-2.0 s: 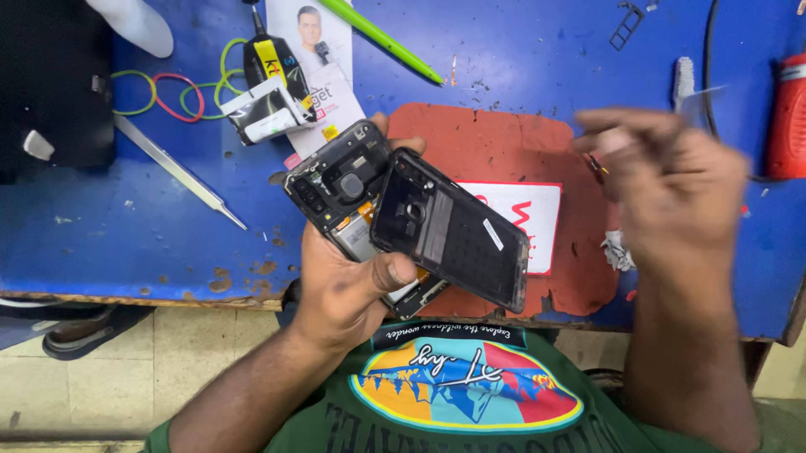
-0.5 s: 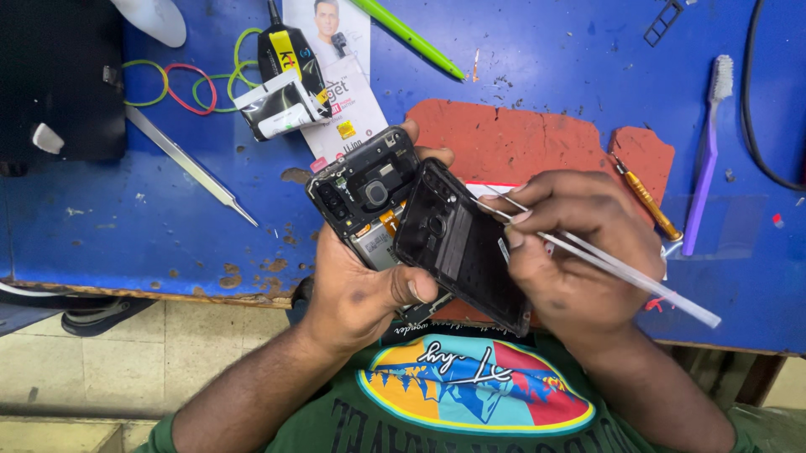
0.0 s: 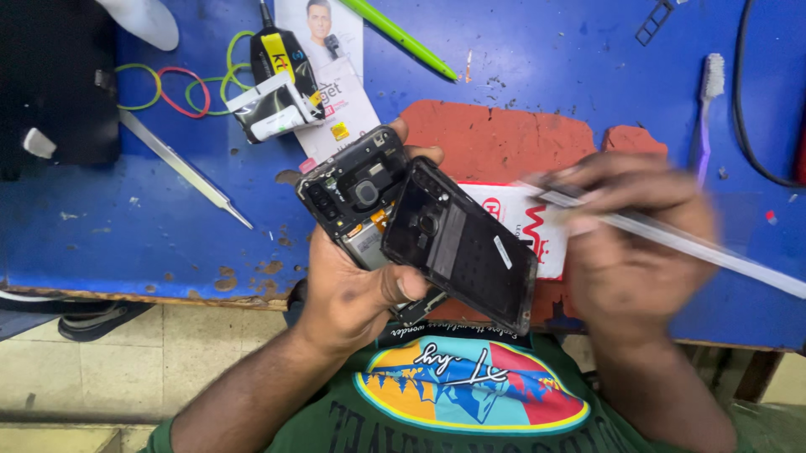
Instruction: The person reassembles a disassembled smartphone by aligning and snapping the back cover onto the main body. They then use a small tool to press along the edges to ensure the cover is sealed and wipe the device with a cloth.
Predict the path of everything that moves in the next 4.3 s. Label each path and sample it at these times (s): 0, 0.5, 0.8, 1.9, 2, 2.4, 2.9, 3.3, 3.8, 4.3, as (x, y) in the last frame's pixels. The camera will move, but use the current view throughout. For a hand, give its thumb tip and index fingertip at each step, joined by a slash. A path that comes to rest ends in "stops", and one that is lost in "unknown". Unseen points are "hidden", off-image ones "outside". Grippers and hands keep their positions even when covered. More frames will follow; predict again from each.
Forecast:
smartphone body: (371, 224) (368, 223) (371, 219) (399, 231) (402, 233) (409, 248) (400, 231) (384, 225) (352, 214) (346, 210)
black phone back cover: (458, 244) (452, 249) (455, 247) (475, 255) (479, 255) (482, 263) (483, 256) (475, 250) (455, 247) (462, 259)
long steel tweezers: (661, 234) (586, 239) (561, 202) (580, 200) (586, 189) (584, 185) (593, 189) (621, 201) (625, 118) (590, 177)
left hand: (414, 289)/(390, 135) (408, 284)/(388, 139) (410, 279)/(390, 135) (454, 314)/(424, 150) (458, 322)/(426, 151) (465, 348)/(435, 163) (451, 319)/(422, 143) (428, 280)/(406, 131) (376, 286)/(370, 115) (374, 301)/(374, 107)
right hand: (575, 203)/(595, 199) (557, 208)/(559, 188) (537, 185)/(544, 171) (492, 219)/(501, 207) (496, 223)/(502, 206) (499, 229)/(503, 217) (508, 221)/(507, 198) (530, 206)/(530, 192) (616, 149)/(622, 129) (586, 208)/(592, 174)

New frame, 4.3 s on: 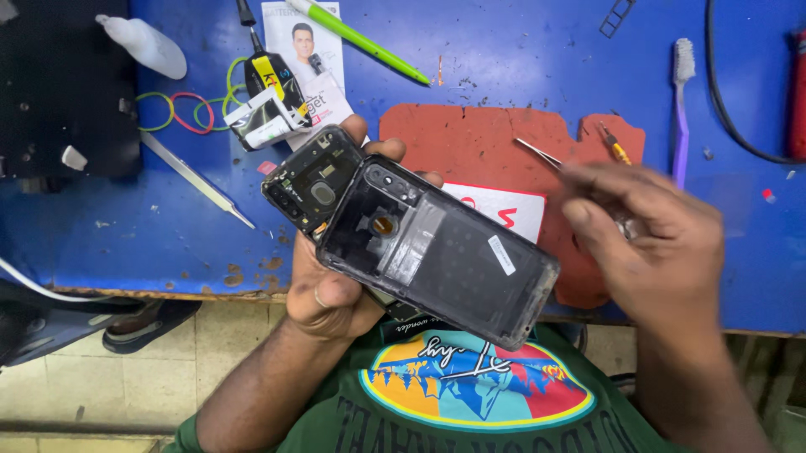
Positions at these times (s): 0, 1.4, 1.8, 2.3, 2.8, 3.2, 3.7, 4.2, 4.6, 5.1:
smartphone body: (330, 211) (367, 228) (368, 224) (374, 222) (376, 227) (383, 224) (378, 214) (385, 202) (398, 195) (420, 192)
black phone back cover: (438, 252) (501, 189) (560, 138) (546, 152) (526, 141) (514, 137) (514, 143) (538, 128) (557, 119) (567, 99)
long steel tweezers: (573, 174) (537, 156) stops
left hand: (348, 287)/(359, 123) (322, 242)/(378, 127) (390, 243)/(372, 119) (388, 244)/(383, 123) (257, 195)/(371, 109) (273, 188)/(356, 100) (266, 176)/(352, 88) (272, 171)/(353, 97) (284, 161)/(369, 86) (309, 161)/(386, 86)
right hand: (573, 204)/(580, 171) (551, 240)/(542, 178) (590, 213)/(593, 163) (571, 222)/(568, 145) (609, 191)/(553, 129) (605, 177)/(534, 126) (600, 173)/(537, 123) (635, 161)/(549, 121) (662, 142)/(564, 115) (648, 141)/(583, 88)

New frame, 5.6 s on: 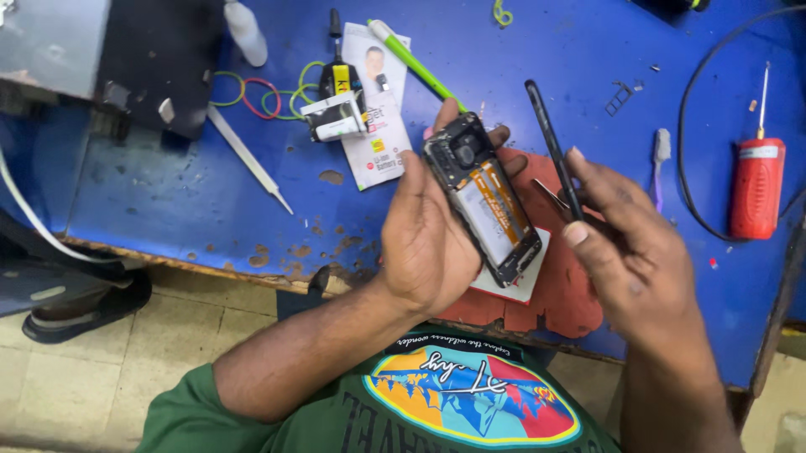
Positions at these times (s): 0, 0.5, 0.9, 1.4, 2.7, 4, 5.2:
smartphone body: (482, 199) (467, 204) (466, 207) (481, 205) (488, 208) (507, 202) (503, 210)
black phone back cover: (555, 154) (491, 192) (487, 190) (490, 197) (493, 199) (514, 189) (502, 178)
left hand: (398, 149)/(458, 103) (403, 160)/(457, 108) (397, 164)/(460, 106) (404, 163)/(460, 106) (496, 208)/(466, 109) (465, 176)/(455, 109) (467, 194)/(480, 164)
right hand: (569, 228)/(576, 161) (490, 267)/(500, 196) (488, 270)/(498, 204) (482, 278)/(488, 214) (484, 282)/(487, 229) (535, 239)/(556, 199) (535, 241)/(549, 213)

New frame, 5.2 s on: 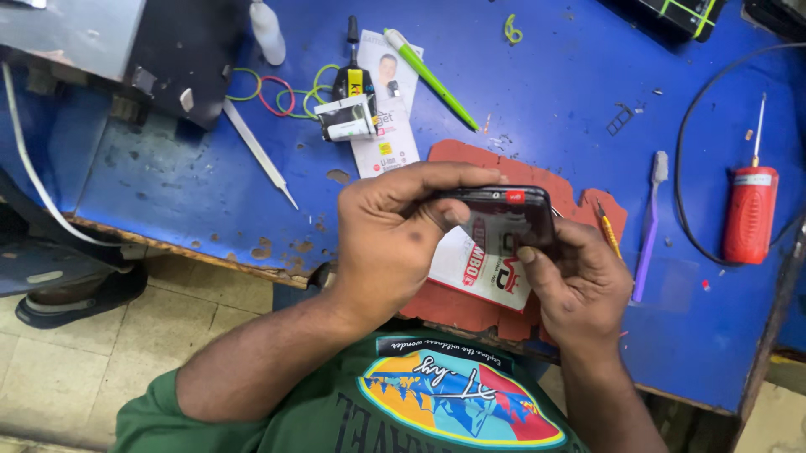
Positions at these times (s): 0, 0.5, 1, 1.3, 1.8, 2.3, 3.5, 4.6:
smartphone body: (501, 220) (521, 219) (521, 215) (524, 219) (546, 230) (573, 237) (580, 244) (564, 267)
black phone back cover: (501, 190) (521, 193) (521, 186) (526, 196) (550, 217) (574, 229) (584, 240) hidden
left hand: (469, 202)/(484, 174) (478, 204)/(503, 176) (472, 202)/(491, 177) (473, 212)/(491, 187) (501, 226)/(520, 202) (547, 243)/(562, 205) (594, 276)/(599, 205) (543, 267)/(550, 253)
right hand: (529, 253)/(543, 226) (529, 250)/(544, 228) (528, 246)/(544, 221) (529, 248)/(542, 227) (528, 250)/(555, 214) (597, 252)/(618, 227) (610, 277)/(638, 245) (581, 272)/(602, 249)

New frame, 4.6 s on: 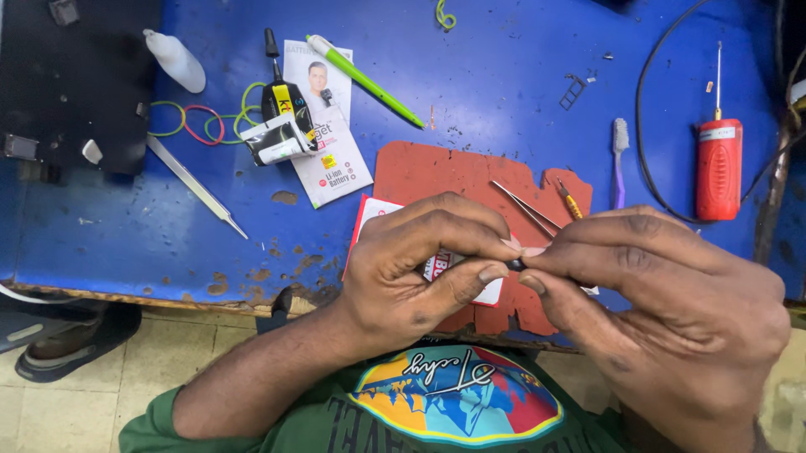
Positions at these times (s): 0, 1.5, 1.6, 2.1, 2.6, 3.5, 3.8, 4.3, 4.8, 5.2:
smartphone body: (515, 264) (481, 223) (479, 225) (463, 241) (459, 255) (474, 248) (473, 250) (476, 252) (483, 253) (483, 254)
black phone back cover: hidden (485, 218) (484, 220) (463, 236) (460, 244) (474, 238) (468, 243) (471, 247) (483, 248) (483, 250)
long steel tweezers: (535, 215) (535, 215) (535, 215) (535, 215) (535, 215) (616, 287) (596, 282) (598, 279) (570, 330) (657, 285)
left hand: (497, 266)/(500, 251) (428, 203)/(417, 174) (432, 204)/(416, 177) (456, 252)/(454, 226) (439, 260)/(433, 241) (464, 256)/(461, 236) (463, 258)/(462, 239) (463, 263)/(463, 246) (465, 268)/(470, 248) (459, 270)/(465, 251)
right hand: (533, 268)/(548, 243) (493, 248)/(524, 232) (493, 248)/(521, 231) (494, 255)/(512, 236) (612, 210)/(617, 198) (542, 262)/(575, 251) (513, 260)/(543, 252) (519, 263)/(538, 259) (502, 302)/(518, 289) (582, 257)/(588, 263)

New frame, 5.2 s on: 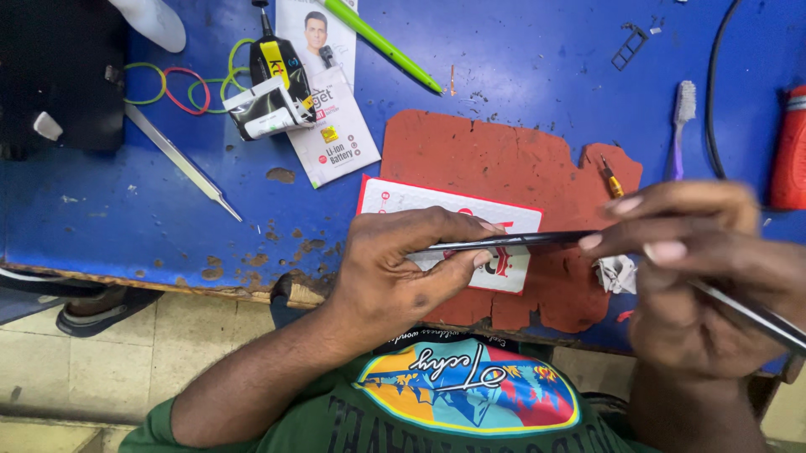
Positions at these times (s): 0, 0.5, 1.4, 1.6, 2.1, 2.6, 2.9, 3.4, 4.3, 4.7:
smartphone body: (506, 242) (506, 259) (497, 265) (490, 262) (487, 269) (507, 263) (507, 267) (497, 270) (509, 268) (511, 267)
black phone back cover: (506, 237) (507, 252) (495, 261) (487, 258) (485, 266) (507, 258) (507, 262) (494, 265) (509, 262) (511, 262)
long steel tweezers: (730, 302) (615, 200) (599, 190) stops
small yellow screwdriver: (613, 182) (652, 183) stops
left hand: (477, 258)/(485, 237) (472, 272)/(482, 250) (477, 275)/(485, 249) (478, 273)/(483, 245) (480, 279)/(485, 251) stops
right hand: (630, 254)/(636, 260) (616, 214)/(629, 200) (520, 260)/(522, 243) (503, 264)/(511, 245) (504, 259)/(513, 248) (529, 257)/(544, 244) (527, 258)/(535, 248) (512, 262)/(518, 249) (537, 260)/(550, 250) (537, 258)/(543, 251)

